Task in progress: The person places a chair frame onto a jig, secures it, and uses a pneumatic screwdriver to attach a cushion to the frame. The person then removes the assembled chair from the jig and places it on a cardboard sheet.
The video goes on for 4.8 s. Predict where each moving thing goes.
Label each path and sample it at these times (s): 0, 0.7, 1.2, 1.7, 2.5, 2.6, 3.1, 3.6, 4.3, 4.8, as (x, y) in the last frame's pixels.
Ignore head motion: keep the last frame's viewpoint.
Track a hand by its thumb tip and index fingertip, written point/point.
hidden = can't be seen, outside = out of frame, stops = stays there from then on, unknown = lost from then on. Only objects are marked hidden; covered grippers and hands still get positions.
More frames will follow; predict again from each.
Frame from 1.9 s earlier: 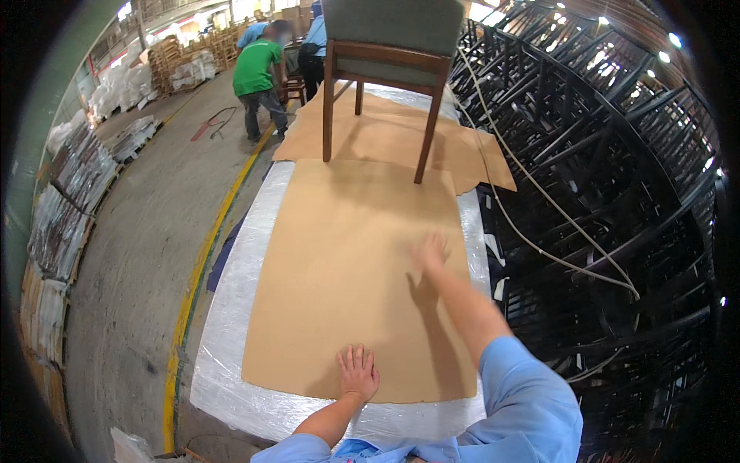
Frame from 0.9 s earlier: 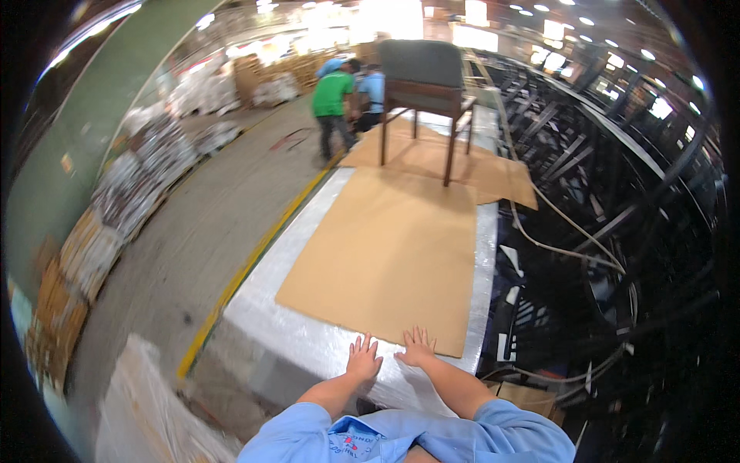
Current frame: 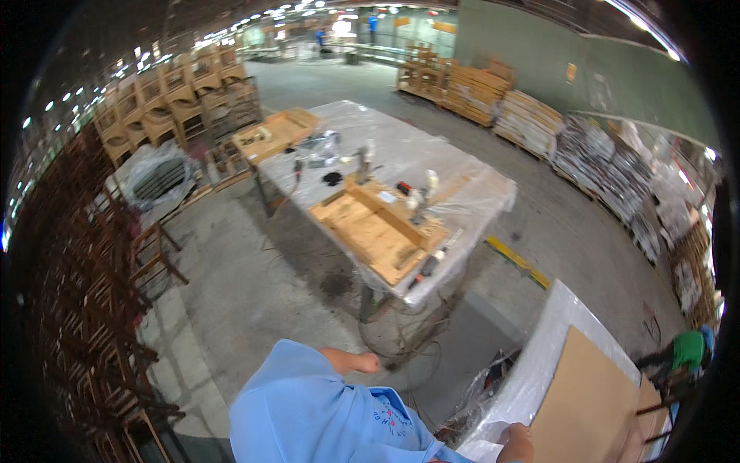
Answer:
left hand: (376, 372)/(373, 371) (219, 330)/(221, 333) (200, 351)/(200, 354) (182, 272)/(183, 275) (160, 217)/(161, 221) (157, 216)/(158, 218) (142, 205)/(143, 205) (139, 199)/(141, 200) (144, 191)/(145, 196) (146, 199)/(148, 202)
right hand: (509, 423)/(525, 423) (287, 300)/(289, 303) (249, 278)/(252, 283) (221, 213)/(224, 217) (205, 174)/(207, 176) (196, 161)/(197, 164) (194, 182)/(194, 182) (176, 177)/(178, 179) (167, 169)/(170, 174) (167, 164)/(171, 167)

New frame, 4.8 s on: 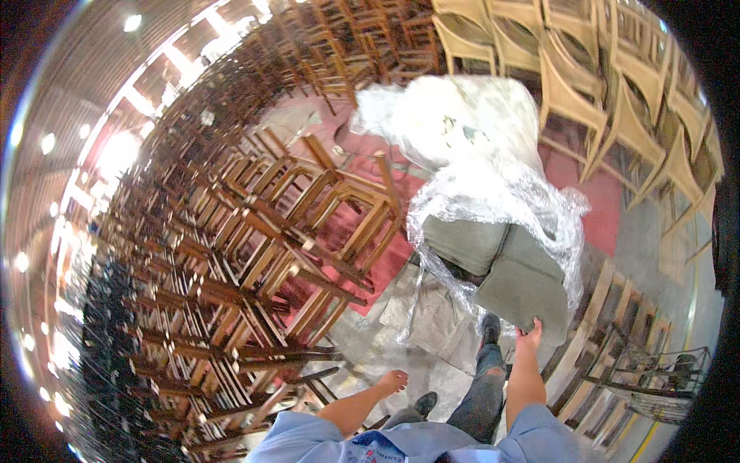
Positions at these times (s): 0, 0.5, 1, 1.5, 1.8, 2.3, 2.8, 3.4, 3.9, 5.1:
gray-green cushion: (523, 295) (467, 435) outside outside outside hidden hidden hidden hidden hidden
left hand: (406, 379)/(407, 380) (422, 409)/(435, 414) outside outside outside unknown
right hand: (532, 317)/(533, 317) outside/(499, 453) outside outside outside unknown

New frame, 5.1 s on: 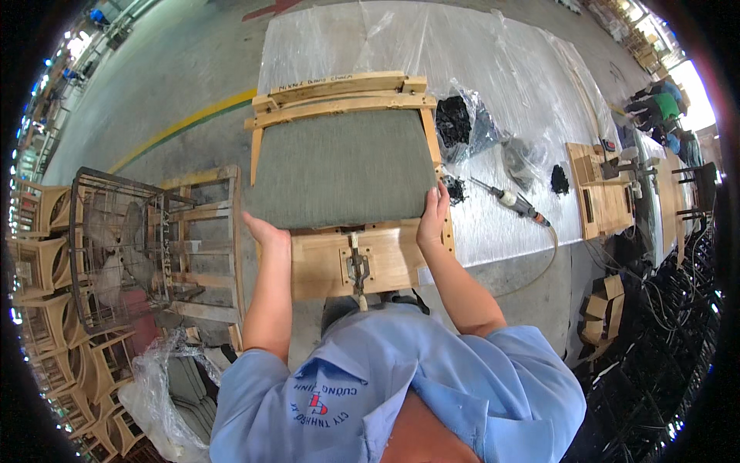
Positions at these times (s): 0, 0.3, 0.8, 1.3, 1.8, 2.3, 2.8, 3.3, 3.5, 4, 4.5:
left hand: (242, 210)/(256, 199) (269, 214)/(282, 213) (307, 225)/(309, 224) (313, 228)/(311, 225) (303, 217)/(309, 216) (250, 210)/(249, 209) (264, 195)/(257, 199) (327, 193)/(312, 179) (354, 195)/(344, 178) (361, 194)/(356, 178) (362, 194)/(359, 180)
right hand: (432, 191)/(436, 182) (408, 208)/(407, 199) (396, 210)/(395, 205) (387, 214)/(387, 211) (408, 201)/(413, 192) (445, 192)/(448, 185) (423, 184)/(433, 176) (410, 236)/(418, 226) (380, 289)/(379, 285) (349, 288)/(351, 285) (357, 278)/(360, 266)

